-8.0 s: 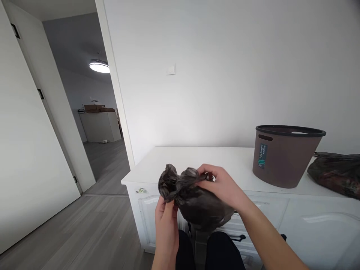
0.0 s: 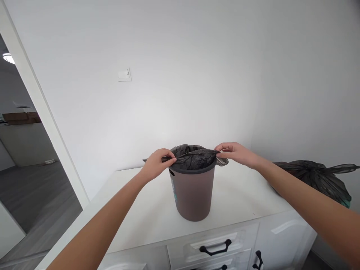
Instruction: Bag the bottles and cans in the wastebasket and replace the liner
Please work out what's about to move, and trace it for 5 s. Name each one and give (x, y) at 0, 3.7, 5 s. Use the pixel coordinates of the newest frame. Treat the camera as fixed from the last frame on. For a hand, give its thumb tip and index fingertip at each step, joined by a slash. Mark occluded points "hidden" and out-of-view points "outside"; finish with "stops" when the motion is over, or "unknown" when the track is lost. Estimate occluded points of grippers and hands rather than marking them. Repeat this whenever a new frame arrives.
thin black bin liner: (192, 157) (211, 155) (211, 155)
translucent black trash bag: (315, 182) hidden (156, 216)
left hand: (176, 157)/(175, 160) (191, 214)/(192, 199) (153, 191)/(155, 187)

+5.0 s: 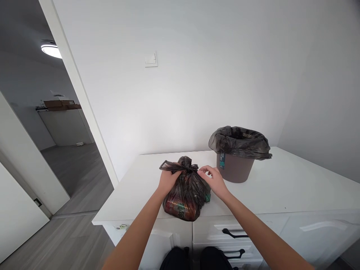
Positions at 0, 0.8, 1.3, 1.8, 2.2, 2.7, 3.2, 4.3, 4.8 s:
orange soda can: hidden hidden hidden hidden (187, 184) (187, 184) (180, 184) (173, 168) (126, 176)
left hand: (181, 170)/(182, 167) (167, 173)/(170, 164) (153, 171)/(159, 164) (163, 178)/(155, 188) (165, 180)/(164, 183) (188, 196)/(183, 201) (180, 231)/(188, 193) (182, 178)/(170, 157) (136, 179)/(124, 176)
right hand: (200, 170)/(200, 173) (194, 170)/(193, 168) (183, 181)/(176, 181) (198, 188)/(202, 193) (213, 186)/(202, 172) (217, 216)/(204, 195) (187, 182)/(183, 176) (174, 170)/(180, 146) (191, 178)/(185, 180)

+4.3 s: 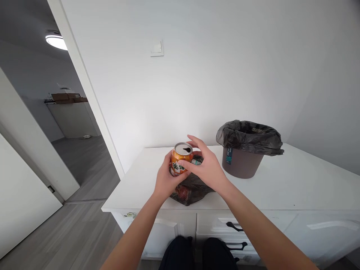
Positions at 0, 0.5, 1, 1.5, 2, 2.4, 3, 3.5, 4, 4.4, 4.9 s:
translucent black trash bag: (191, 189) (188, 181) (190, 181) (195, 184) (194, 178) (196, 176) (196, 180) (193, 182) (190, 181) stops
orange soda can: (182, 159) (132, 167) (134, 171) stops
clear bottle with teal cap: hidden (187, 173) (187, 173) (189, 178) (187, 165) (193, 167) (198, 168) (174, 148) (146, 140) (139, 153) (140, 154)
left hand: (188, 170)/(176, 149) (142, 170)/(129, 167) (142, 173)/(125, 169) (188, 197)/(181, 179) (192, 197)/(187, 180) (192, 189)/(189, 178) (194, 175)/(202, 161) (180, 151)/(174, 139) (144, 133)/(138, 132) (144, 150)/(134, 144) (146, 153)/(137, 143)
right hand: (182, 161)/(188, 138) (196, 171)/(190, 172) (195, 171)/(189, 173) (196, 191)/(188, 177) (196, 175)/(191, 159) (202, 172)/(200, 156) (211, 173)/(210, 166) (220, 195)/(215, 190) (217, 192)/(213, 192) stops

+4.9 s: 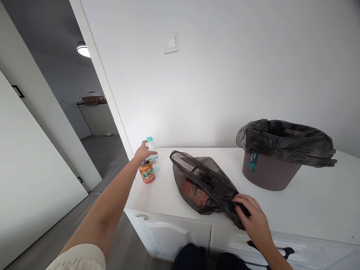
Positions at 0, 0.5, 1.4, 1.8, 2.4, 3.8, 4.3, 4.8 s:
translucent black trash bag: (204, 186) (209, 186) (206, 193) (204, 194) (202, 197) (209, 195) (213, 190) (212, 183)
orange soda can: (195, 193) (195, 193) (197, 190) (193, 182) (160, 159) (135, 186) stops
clear bottle with teal cap: hidden hidden hidden hidden hidden hidden (223, 176) (226, 169)
left hand: (159, 153)/(149, 142) (191, 184)/(202, 168) (192, 217)/(197, 207) (193, 216)/(196, 207) (194, 222)/(196, 210) (194, 217)/(197, 207) (193, 214)/(196, 204) (192, 212)/(196, 204)
right hand: (238, 206)/(232, 203) (240, 206)/(235, 205) (200, 193)/(208, 191) (195, 190)/(201, 185) (173, 168)/(171, 152) (179, 174)/(178, 174) (232, 179)/(231, 179) (239, 179)/(237, 169)

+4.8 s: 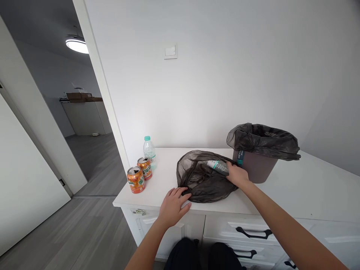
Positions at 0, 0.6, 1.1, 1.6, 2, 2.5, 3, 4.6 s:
translucent black trash bag: (206, 178) (208, 178) (206, 180) (205, 180) (201, 182) (204, 179) (201, 183) (211, 160)
clear bottle with teal cap: (218, 167) (214, 163) (213, 162) (206, 151) (165, 143) (154, 149) stops
left hand: (190, 203)/(193, 196) (190, 203)/(193, 196) (190, 203)/(192, 196) (190, 204)/(192, 196) (190, 206)/(191, 197) (191, 208)/(193, 197) (191, 208)/(192, 199) (166, 149)/(158, 151)
right hand: (229, 175)/(228, 166) (226, 161)/(225, 161) (226, 167)/(223, 160) (211, 138)/(211, 133) (165, 131)/(166, 129) (152, 139)/(153, 135) (161, 136)/(161, 131) unknown

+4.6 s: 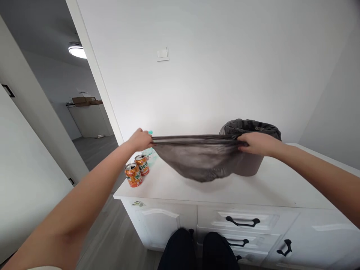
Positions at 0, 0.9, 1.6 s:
translucent black trash bag: (200, 156) (196, 177) (196, 188)
left hand: (158, 147)/(151, 149) (151, 193)/(156, 185) (196, 203)/(198, 203)

